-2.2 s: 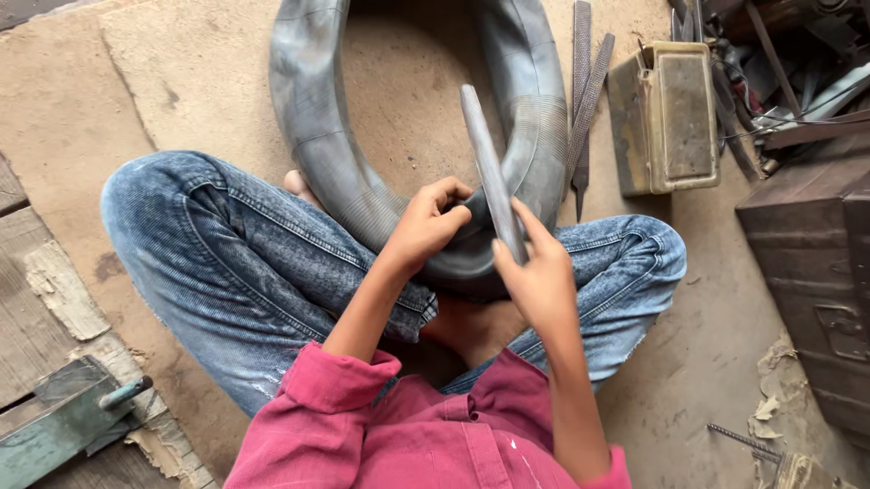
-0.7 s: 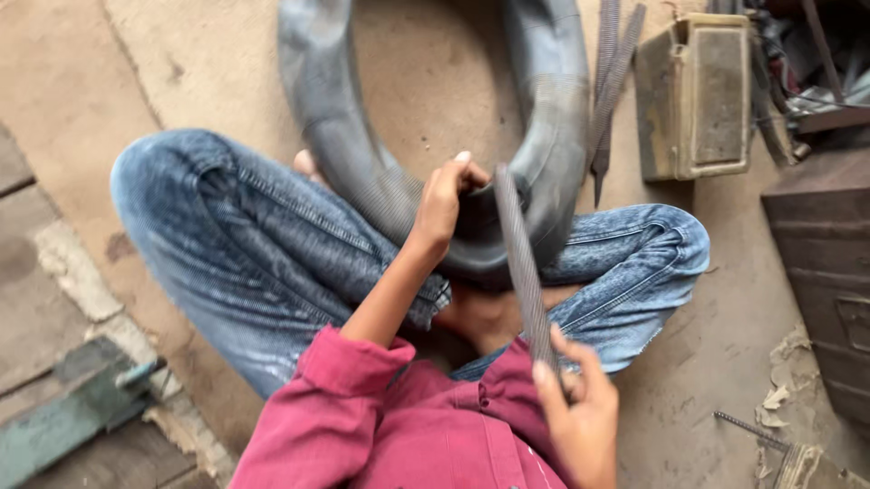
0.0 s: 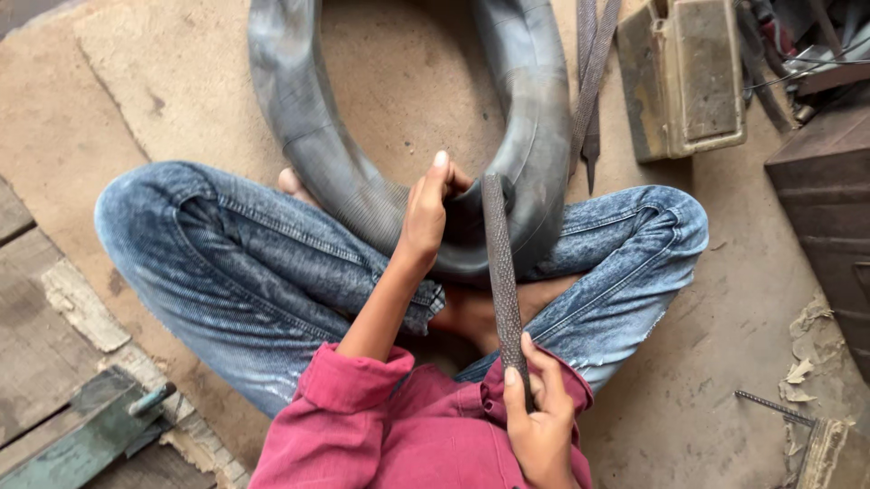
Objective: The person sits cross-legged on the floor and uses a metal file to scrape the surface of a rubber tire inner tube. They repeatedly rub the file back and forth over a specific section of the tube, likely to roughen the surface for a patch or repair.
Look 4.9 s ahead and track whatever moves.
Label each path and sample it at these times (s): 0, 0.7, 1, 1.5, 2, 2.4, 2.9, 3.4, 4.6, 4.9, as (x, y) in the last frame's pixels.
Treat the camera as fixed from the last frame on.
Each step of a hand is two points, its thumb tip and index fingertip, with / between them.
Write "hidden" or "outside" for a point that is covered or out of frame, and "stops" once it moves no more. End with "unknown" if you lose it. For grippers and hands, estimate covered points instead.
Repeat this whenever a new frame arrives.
metal rasp file: (503, 283) (507, 248) (510, 148) (518, 258) (497, 258) (497, 258) (497, 258) (497, 258) (515, 250) (504, 171)
left hand: (442, 157)/(469, 194) (459, 151)/(472, 189) (459, 149)/(473, 185) (454, 145)/(480, 192) (445, 146)/(467, 188) (446, 146)/(464, 190) (444, 148)/(463, 192) (443, 145)/(463, 190) (473, 152)/(484, 176) (466, 143)/(484, 174)
right hand: (509, 355)/(523, 321) (513, 340)/(526, 307) (520, 213)/(543, 170) (531, 333)/(516, 345) (606, 358)/(631, 313) (638, 326)/(616, 304) (644, 356)/(612, 334) (613, 349)/(584, 351) (513, 316)/(522, 272) (502, 228)/(512, 188)

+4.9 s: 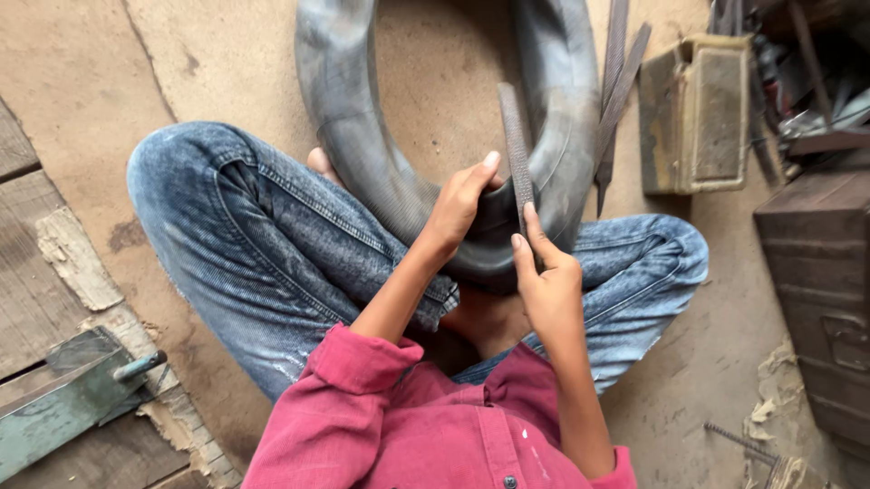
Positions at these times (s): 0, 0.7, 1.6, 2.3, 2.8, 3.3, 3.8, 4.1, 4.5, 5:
metal rasp file: (523, 190) (539, 186) (521, 265) (518, 231) (515, 290) (517, 274) (556, 218) (532, 203) (527, 262) (537, 249)
left hand: (488, 160)/(498, 191) (471, 153)/(501, 205) (476, 159)/(497, 203) (478, 162)/(494, 205) (467, 166)/(488, 210) (463, 166)/(484, 206) (469, 171)/(492, 209) (485, 187)/(494, 211) (480, 181)/(499, 206) (490, 166)/(498, 207)
right hand: (516, 244)/(530, 207) (535, 227)/(547, 192) (507, 318)/(536, 280) (504, 283)/(534, 241) (509, 351)/(534, 316) (512, 333)/(539, 293) (537, 277)/(568, 239) (518, 238)/(545, 206) (521, 329)/(545, 297) (530, 307)/(556, 266)

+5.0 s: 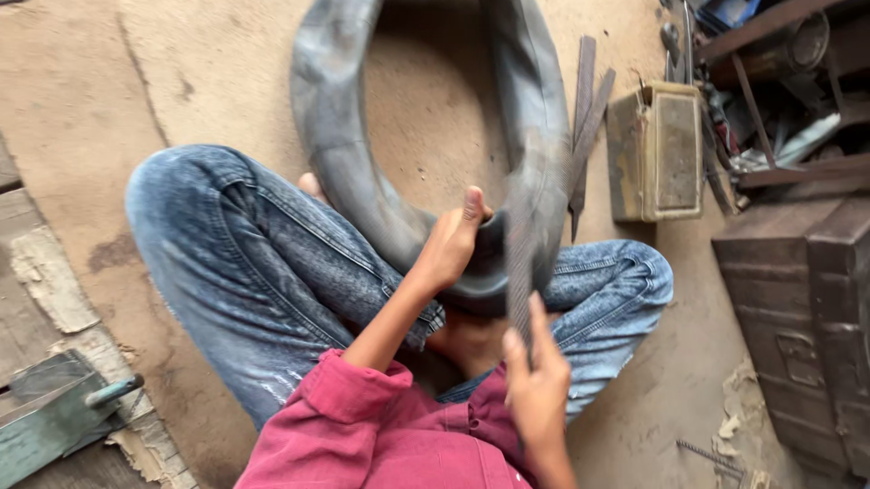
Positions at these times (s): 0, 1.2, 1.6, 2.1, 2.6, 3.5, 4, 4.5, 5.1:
metal rasp file: (519, 272) (521, 246) (507, 199) (521, 269) (509, 282) (535, 231) (519, 208) (521, 214) (533, 217)
left hand: (475, 193)/(482, 231) (487, 248)/(499, 222) (490, 252)/(492, 228) (492, 246)/(499, 221) (490, 252)/(499, 222) (493, 256)/(498, 226) stops
right hand: (514, 327)/(538, 288) (521, 282)/(526, 246) (508, 223)/(514, 193) (513, 309)/(531, 275) (503, 332)/(524, 295) (535, 253)/(530, 221) (516, 221)/(526, 191) (518, 234)/(523, 202) (528, 239)/(536, 209)

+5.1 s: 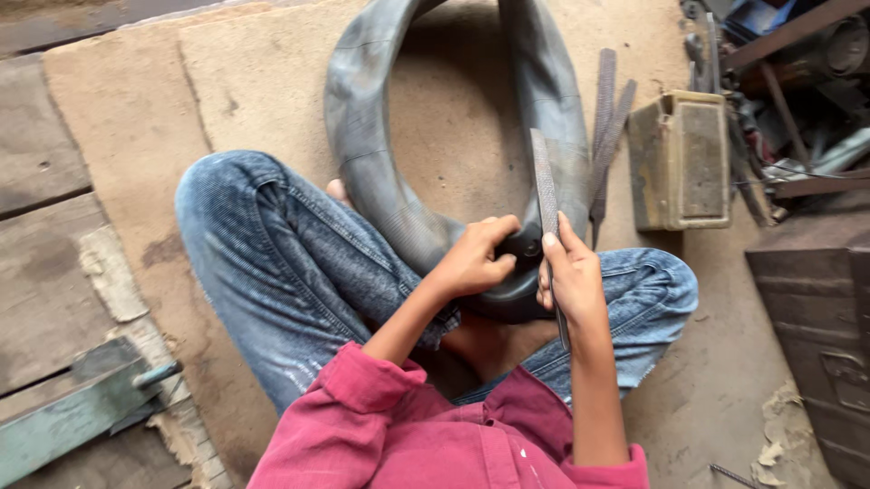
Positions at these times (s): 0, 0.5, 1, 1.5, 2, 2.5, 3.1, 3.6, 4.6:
metal rasp file: (549, 224) (530, 236) (531, 269) (527, 279) (549, 246) (529, 293) (537, 245) (534, 202) (526, 291)
right hand: (544, 244)/(553, 216) (527, 270)/(544, 234) (519, 320)/(545, 285) (519, 329)/(544, 289) (541, 268)/(552, 234) (532, 376)/(513, 382) (551, 315)/(541, 342) (536, 274)/(530, 301) (532, 372)/(523, 397)

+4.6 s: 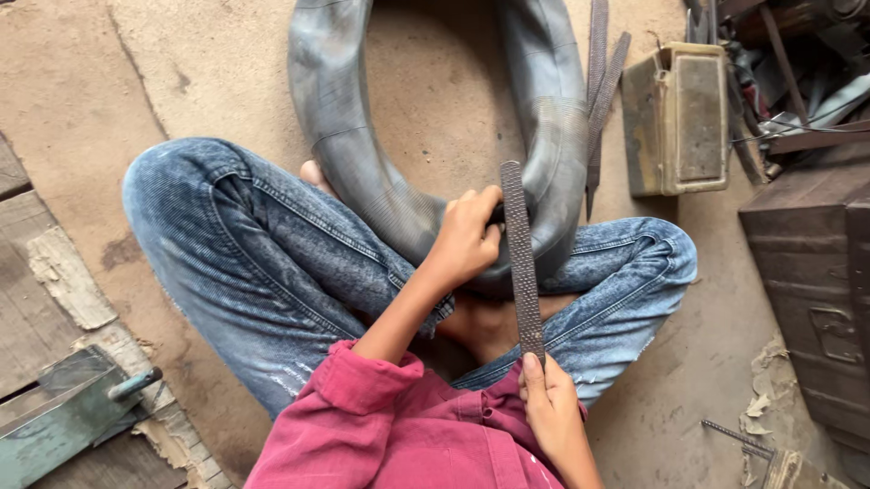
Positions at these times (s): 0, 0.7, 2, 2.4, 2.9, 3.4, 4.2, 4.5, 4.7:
metal rasp file: (522, 269) (517, 252) (524, 214) (526, 248) (554, 199) (539, 179) (535, 227) (524, 199) (541, 189)
right hand: (528, 352)/(520, 376) (519, 344)/(509, 373) (527, 296)/(515, 327) (536, 338)/(523, 372) (548, 262)/(533, 293) (534, 235)/(516, 266) (542, 308)/(524, 342) (523, 276)/(505, 307) (543, 240)/(531, 272)

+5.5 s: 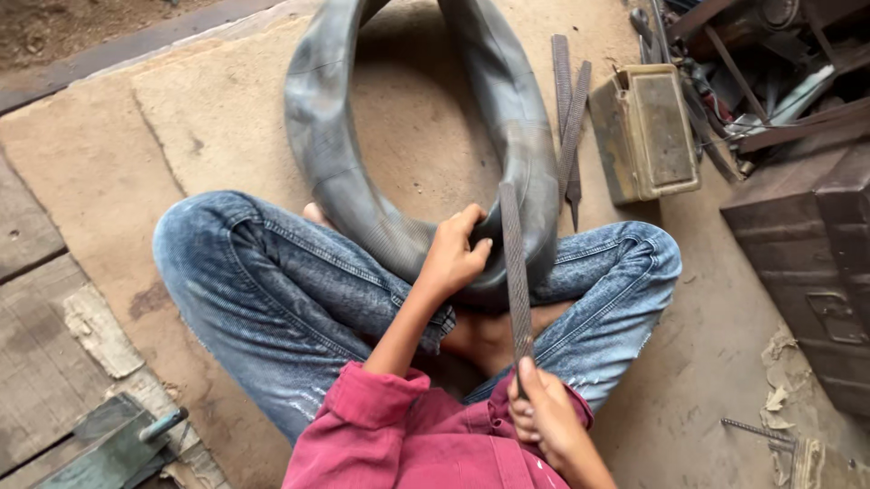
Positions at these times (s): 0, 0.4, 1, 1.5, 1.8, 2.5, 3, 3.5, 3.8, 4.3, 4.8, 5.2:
metal rasp file: (517, 283) (535, 207) (528, 205) (521, 190) (504, 263) (504, 228) (525, 291) (514, 249) (513, 201) (514, 258) (527, 307) (524, 214)
right hand: (526, 356)/(518, 391) (541, 257)/(537, 294) (537, 260)/(528, 295) (526, 249)/(516, 283) (528, 339)/(520, 376) (523, 307)/(516, 344) (550, 365)/(547, 402) (534, 332)/(530, 371) (520, 270)/(511, 304) (531, 339)/(527, 378) (551, 380)/(555, 428) (533, 286)/(528, 327)

